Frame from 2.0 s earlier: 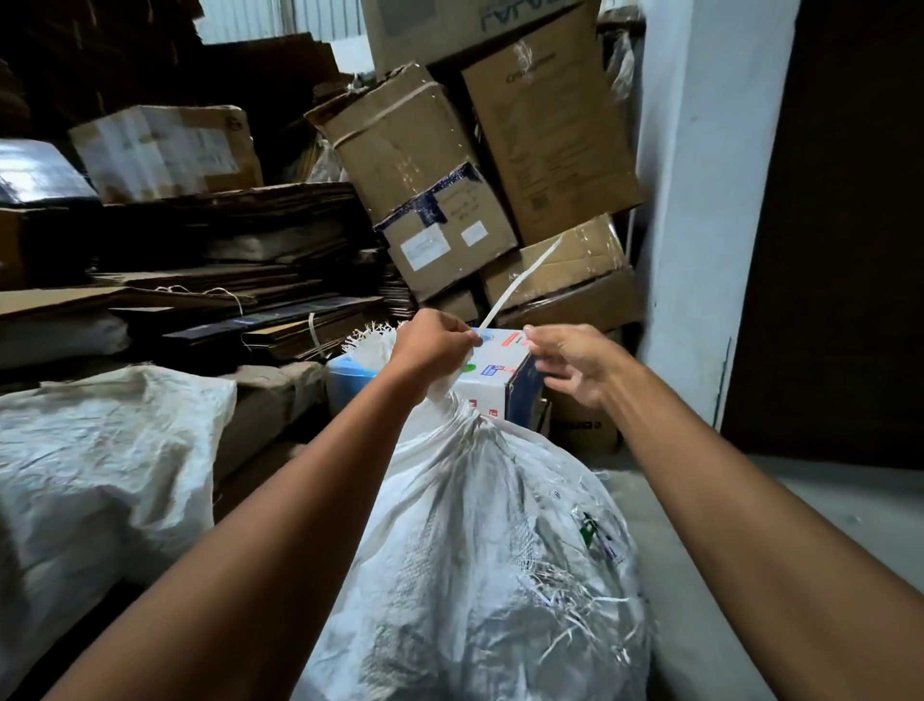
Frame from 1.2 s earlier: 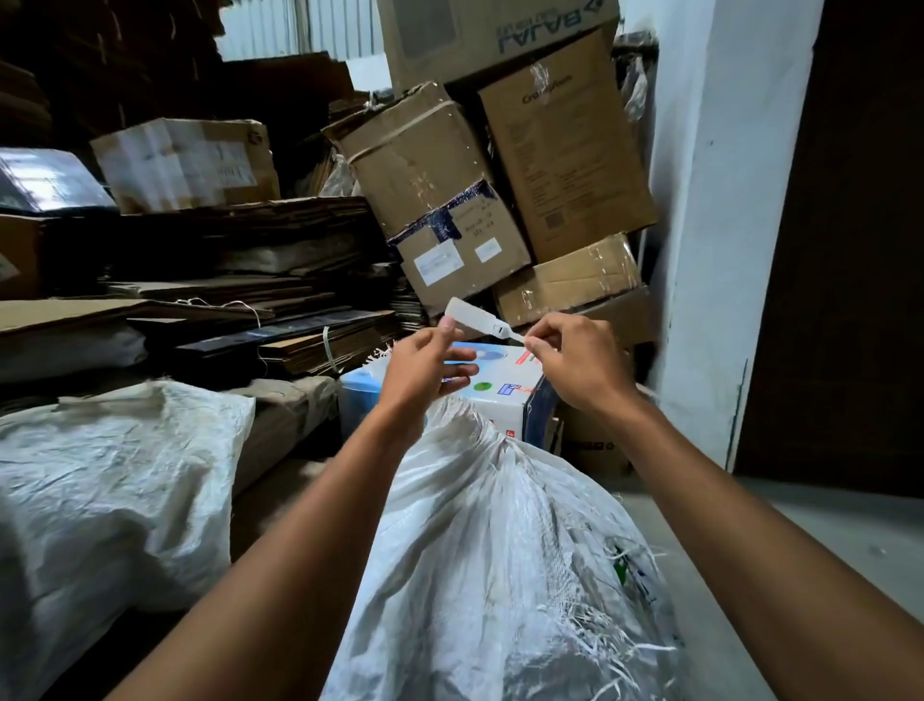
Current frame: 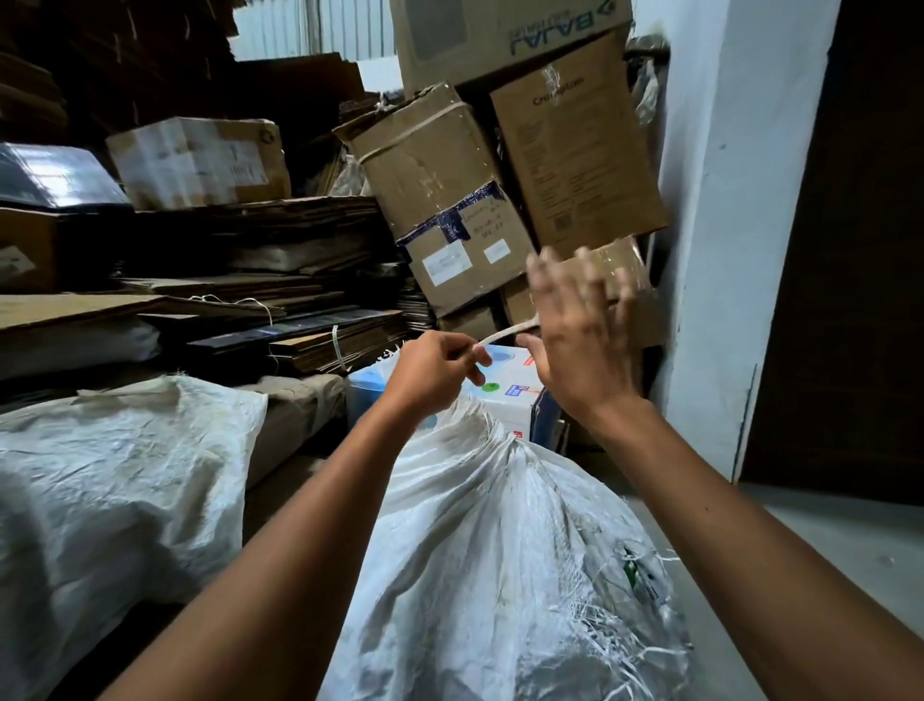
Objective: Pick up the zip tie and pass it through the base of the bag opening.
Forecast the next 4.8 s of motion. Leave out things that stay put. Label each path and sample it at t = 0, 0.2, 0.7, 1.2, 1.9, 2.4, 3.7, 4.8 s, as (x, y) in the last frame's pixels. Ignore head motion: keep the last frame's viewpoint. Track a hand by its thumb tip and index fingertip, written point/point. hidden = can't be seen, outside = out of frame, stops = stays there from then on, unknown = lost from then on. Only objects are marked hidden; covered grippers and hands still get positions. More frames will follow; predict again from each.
white zip tie with tag: (488, 340) (495, 357) (473, 364) (534, 340) (401, 424) (512, 429) (456, 431) (529, 452)
left hand: (478, 343)/(486, 362) (470, 357)/(480, 375) (463, 358)/(456, 347) (475, 377)/(419, 427) (512, 427)/(487, 388) (510, 416)/(486, 395) (440, 437)/(446, 434) (537, 465)/(490, 454)
right hand: (524, 336)/(543, 263) (519, 357)/(523, 351) (548, 391)/(533, 376) (571, 390)/(569, 385) (547, 426)/(522, 425) (505, 430)/(512, 437) (479, 430)/(498, 422) (545, 458)/(526, 452)

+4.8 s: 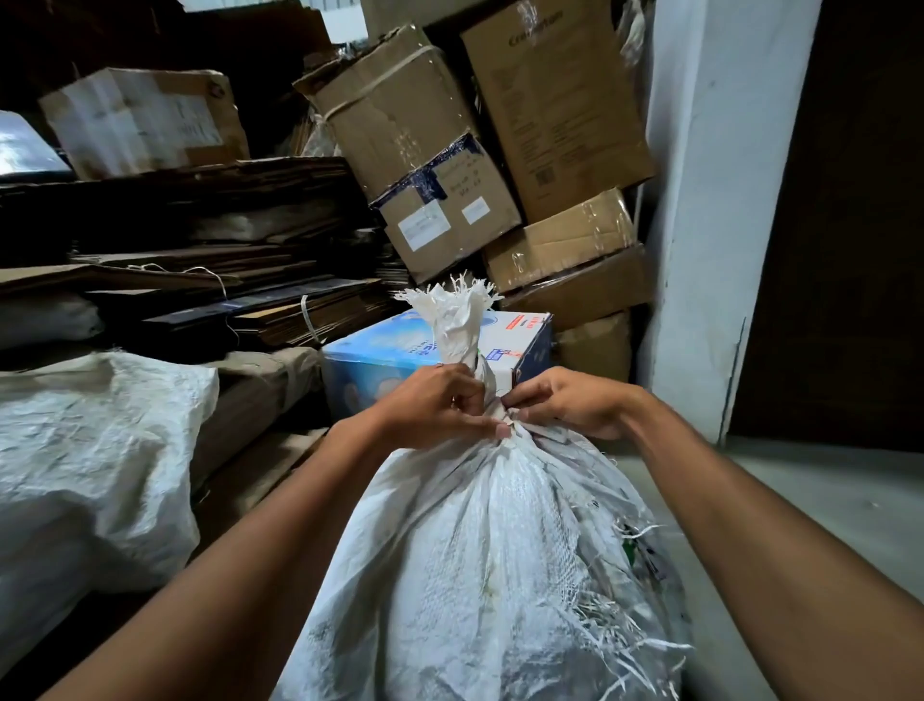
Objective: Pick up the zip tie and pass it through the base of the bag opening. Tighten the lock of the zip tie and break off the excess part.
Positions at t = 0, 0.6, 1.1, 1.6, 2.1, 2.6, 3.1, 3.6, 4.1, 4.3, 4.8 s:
white zip tie with tag: (502, 416) (505, 408) (508, 408) (509, 403) (510, 396) (510, 393) (519, 393) (535, 403) stops
left hand: (509, 429)/(460, 420) (494, 399)/(470, 415) (466, 382)/(444, 405) (459, 369)/(442, 393) (460, 362)/(450, 387) (473, 364)/(464, 387) (506, 387)/(510, 386) (518, 397)/(516, 392) (523, 397)/(516, 397) (526, 399)/(519, 395) (518, 395)/(512, 398)
right hand: (521, 422)/(501, 416) (550, 415)/(515, 403) (559, 420)/(518, 401) (559, 422)/(517, 401) (539, 411)/(516, 398) (532, 401)/(518, 395) (533, 396)/(520, 386) (558, 413)/(528, 388) (555, 413)/(527, 387) (551, 413)/(525, 387) (547, 411)/(525, 386)

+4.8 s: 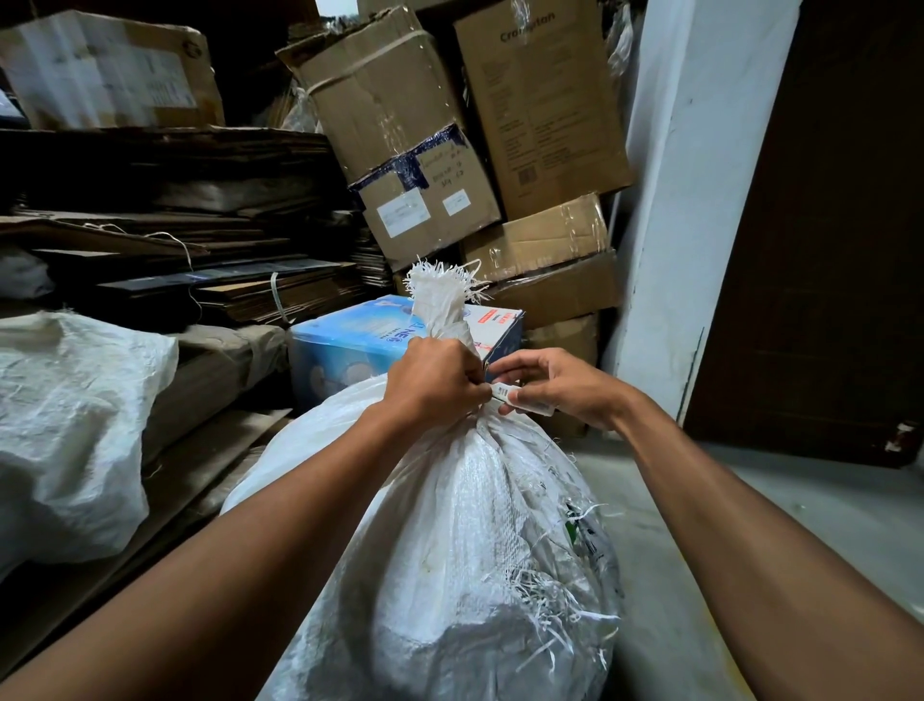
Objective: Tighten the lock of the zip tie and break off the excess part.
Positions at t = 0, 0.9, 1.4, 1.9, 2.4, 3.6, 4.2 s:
white zip tie with tag: (500, 390) (498, 398) (486, 389) (467, 396) (463, 401) (454, 407) (459, 401)
left hand: (484, 383)/(478, 386) (471, 388)/(484, 388) (466, 358)/(464, 354) (465, 367)/(416, 336) (456, 348)/(400, 316) (448, 391)/(405, 398) (449, 417)/(438, 428)
right hand: (510, 401)/(491, 376) (508, 398)/(501, 396) (504, 392)/(499, 389) (518, 397)/(481, 399) (493, 395)/(474, 400) (507, 392)/(457, 403) (505, 394)/(473, 403)

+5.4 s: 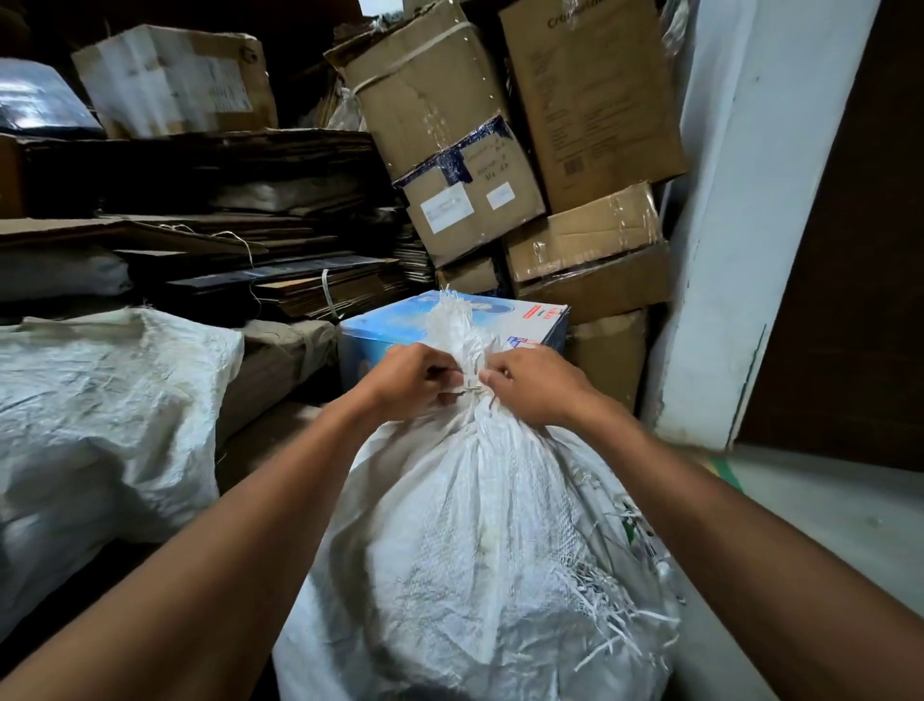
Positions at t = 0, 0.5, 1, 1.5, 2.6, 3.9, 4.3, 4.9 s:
full white woven sack: (476, 528) (482, 525) (483, 522) (494, 524) (485, 540) (477, 546) stops
left hand: (457, 381)/(456, 392) (460, 378)/(461, 385) (448, 374)/(465, 369) (457, 366)/(462, 338) (456, 337)/(457, 345) (446, 381)/(452, 384) (454, 391)/(467, 396) (469, 386)/(474, 377)
right hand: (483, 368)/(503, 393) (499, 379)/(516, 403) (511, 377)/(449, 347) (502, 403)/(500, 378) (500, 411)/(484, 387) (498, 413)/(487, 390) (502, 414)/(486, 390) (496, 410)/(480, 373)

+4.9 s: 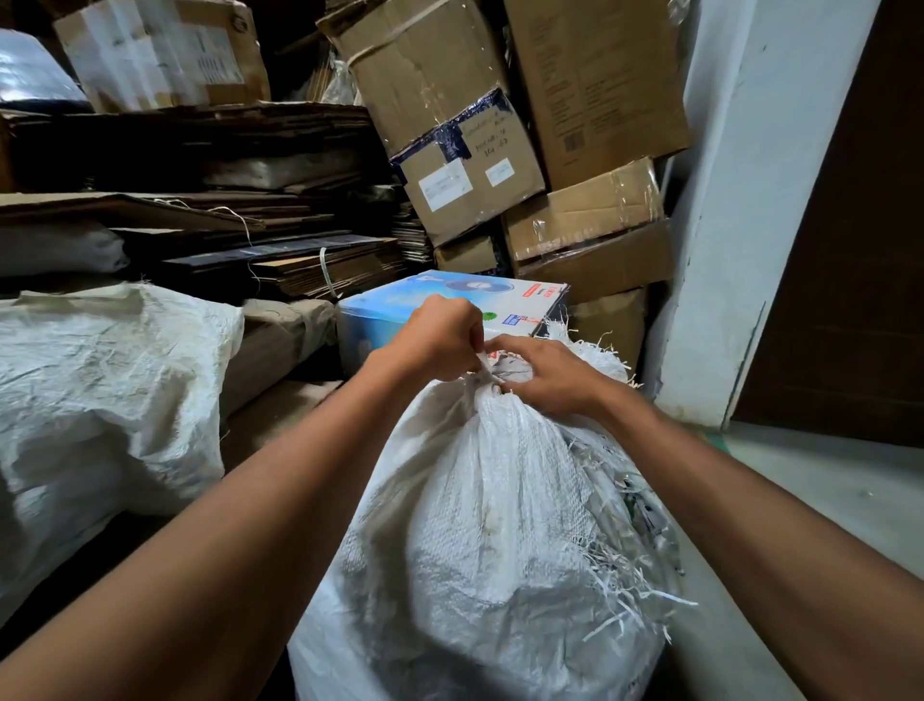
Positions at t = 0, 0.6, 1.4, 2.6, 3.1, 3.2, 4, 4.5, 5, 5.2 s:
white zip tie with tag: (488, 371) (483, 373) (468, 363) (462, 364) (455, 359) (452, 357) (455, 363) (471, 404) (472, 415) (473, 416)
left hand: (470, 361)/(476, 352) (472, 354)/(474, 354) (429, 353)/(440, 357) (458, 316)/(452, 324) (445, 316)/(441, 327) (441, 313)/(436, 327) (449, 313)/(457, 320) (464, 377)/(473, 384) (470, 410)/(478, 409) (464, 415)/(474, 412)
right hand: (498, 385)/(482, 348) (496, 380)/(477, 344) (486, 388)/(474, 357) (486, 384)/(461, 355) (482, 387)/(458, 360) (483, 384)/(455, 358) (458, 385)/(491, 367) (461, 436)/(522, 410) (474, 394)/(509, 389) (486, 408)/(502, 402)

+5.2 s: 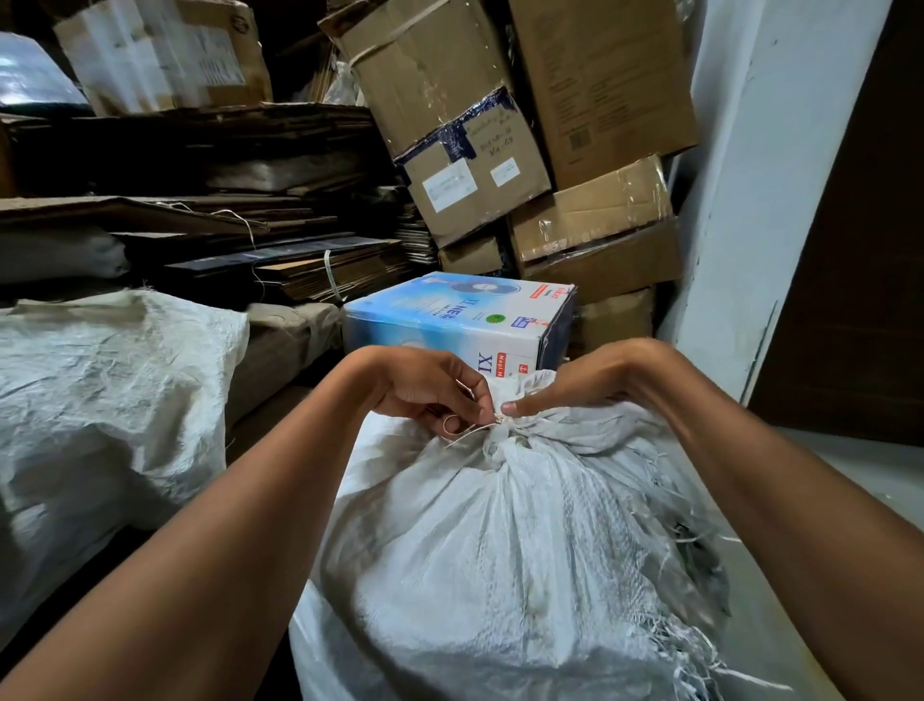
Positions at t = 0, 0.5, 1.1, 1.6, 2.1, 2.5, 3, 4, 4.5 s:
white zip tie with tag: (487, 423) (488, 406) (491, 404) (493, 400) (494, 401) (498, 400) (501, 396) (504, 380) (502, 360)
left hand: (478, 422)/(488, 420) (465, 389)/(473, 389) (484, 403)/(492, 395) (463, 403)/(493, 379) (465, 397)/(508, 369) (467, 399)/(517, 341) (491, 394)/(521, 331) (525, 357)/(515, 360) (512, 297)/(503, 313)
right hand: (501, 416)/(515, 408) (505, 412)/(523, 404) (508, 407)/(513, 394) (509, 407)/(513, 396) (511, 409)/(510, 395) (511, 410)/(506, 392) (511, 404)/(524, 401) (504, 407)/(525, 397) (503, 399)/(507, 368)

